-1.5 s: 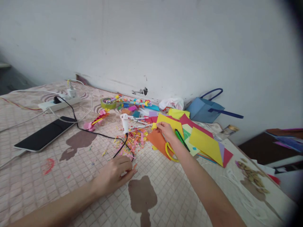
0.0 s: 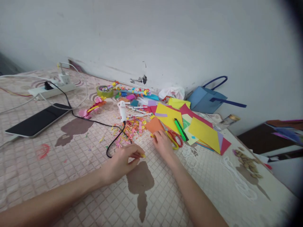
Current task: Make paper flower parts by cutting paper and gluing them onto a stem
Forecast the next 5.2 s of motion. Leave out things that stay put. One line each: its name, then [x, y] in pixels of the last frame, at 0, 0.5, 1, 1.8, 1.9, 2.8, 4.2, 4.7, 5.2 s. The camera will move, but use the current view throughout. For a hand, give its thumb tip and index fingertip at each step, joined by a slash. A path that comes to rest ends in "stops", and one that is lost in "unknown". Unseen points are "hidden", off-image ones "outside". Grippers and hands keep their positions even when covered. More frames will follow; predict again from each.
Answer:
small yellow paper piece: [144, 156] [138, 149] [139, 149] [139, 147] stops
small yellow paper piece: [152, 135] [150, 139] [139, 149] stops
left hand: [137, 160]/[145, 157] [139, 146]/[137, 150] [142, 149]/[138, 150] [140, 147]/[137, 150] [140, 148]/[138, 150] [141, 147]/[137, 152] [142, 149]/[138, 152] [144, 155]/[141, 155] [141, 147]/[137, 153]
right hand: [155, 139]/[153, 139] [150, 139]/[151, 139] [139, 149]/[141, 147] [143, 144]/[140, 144] [142, 149]/[138, 143] [142, 146]/[142, 149] [144, 142]/[143, 150] [143, 144]/[144, 149] [148, 140]/[144, 147]

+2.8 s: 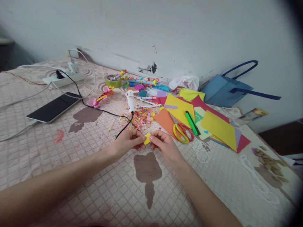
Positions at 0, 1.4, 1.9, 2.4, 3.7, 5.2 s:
left hand: [149, 138]/[145, 143] [150, 140]/[145, 143] [152, 146]/[148, 145] [150, 138]/[145, 143] stops
right hand: [150, 137]/[150, 140] [152, 133]/[151, 141] [151, 135]/[152, 140] [157, 131]/[152, 138] [149, 138]/[149, 140] [153, 133]/[151, 141]

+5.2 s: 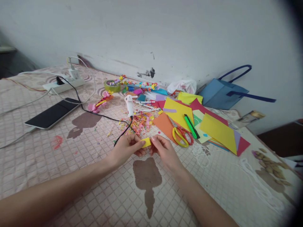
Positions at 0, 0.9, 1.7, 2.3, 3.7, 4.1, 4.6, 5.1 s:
left hand: [147, 142]/[143, 147] [149, 149]/[143, 151] [150, 144]/[143, 147] [148, 142]/[145, 149] [150, 144]/[144, 150] [148, 143]/[143, 147] [147, 138]/[144, 146] [146, 140]/[143, 146]
right hand: [153, 138]/[150, 146] [151, 140]/[149, 146] [148, 142]/[149, 145] [149, 141]/[150, 146] [147, 142]/[148, 146] [150, 138]/[149, 146] [148, 141]/[151, 146] [150, 138]/[150, 145]

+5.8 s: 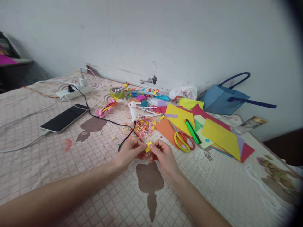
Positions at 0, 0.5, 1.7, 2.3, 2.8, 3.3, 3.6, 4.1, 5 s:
scissors with red and yellow handles: [181, 139] [181, 139] [179, 137] [163, 147] [153, 154] [152, 154] [151, 154] [151, 154] [171, 134]
small yellow paper piece: [149, 146] [149, 146] [147, 141] [139, 128] [137, 125] [137, 125] [137, 125] [137, 125] [136, 129]
small yellow paper piece: [149, 146] [149, 146] [147, 141] [139, 128] [137, 125] [137, 125] [137, 125] [137, 125] [136, 129]
left hand: [150, 145]/[146, 149] [149, 145]/[146, 150] [147, 140]/[143, 144] [139, 128]/[136, 131] [137, 125]/[132, 127] [137, 125]/[132, 128] [137, 126]/[132, 128] [137, 125]/[132, 128] [139, 128]/[134, 131]
right hand: [150, 145]/[152, 150] [150, 144]/[152, 149] [179, 137]/[185, 139] [159, 147]/[156, 147] [151, 157]/[147, 159] [148, 156]/[147, 159] [147, 156]/[148, 160] [147, 156]/[148, 161] [170, 135]/[175, 133]

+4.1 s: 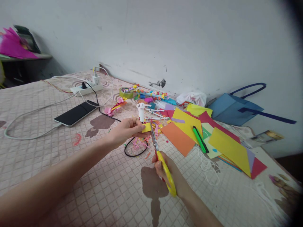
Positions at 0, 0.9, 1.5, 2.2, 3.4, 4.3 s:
scissors with red and yellow handles: [160, 158] [177, 139] [185, 143] stops
small yellow paper piece: [147, 127] [145, 131] [154, 144] [152, 142] [160, 147] [155, 155]
small yellow paper piece: [147, 127] [145, 131] [155, 144] [164, 149] hidden hidden
left hand: [147, 127]/[142, 129] [148, 130]/[142, 132] [157, 145]/[152, 148] [153, 141]/[148, 143] [154, 151]/[160, 152] [152, 152]/[157, 153]
right hand: [156, 160]/[155, 165] [177, 141]/[182, 139] [155, 146]/[155, 150] [168, 144]/[171, 152] [161, 149]/[161, 151] [158, 155]/[160, 157]

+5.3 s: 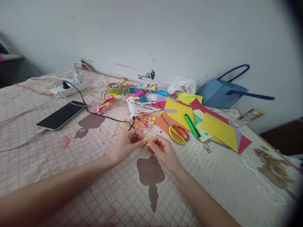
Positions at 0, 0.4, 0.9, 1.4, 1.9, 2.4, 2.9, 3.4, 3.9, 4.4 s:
small yellow paper piece: [147, 142] [147, 141] [147, 142] [146, 141] [148, 143] [145, 145] [143, 168] [141, 165] stops
small yellow paper piece: hidden hidden hidden hidden hidden [157, 138] [157, 138] [152, 142] [147, 146] [147, 146]
left hand: [148, 142]/[144, 140] [149, 146]/[147, 145] [149, 144]/[145, 146] [149, 145]/[145, 148] [148, 143]/[145, 147] [150, 148]/[143, 152] [139, 170]/[142, 169] [146, 149]/[146, 145] [145, 148]/[150, 146] [147, 145]/[149, 145]
right hand: [150, 142]/[149, 147] [150, 143]/[150, 147] [152, 140]/[150, 148] [149, 143]/[149, 149] [146, 145]/[149, 150] [151, 142]/[151, 149] [159, 139]/[161, 138] [154, 142]/[156, 139] [150, 142]/[152, 141] [149, 143]/[151, 147]

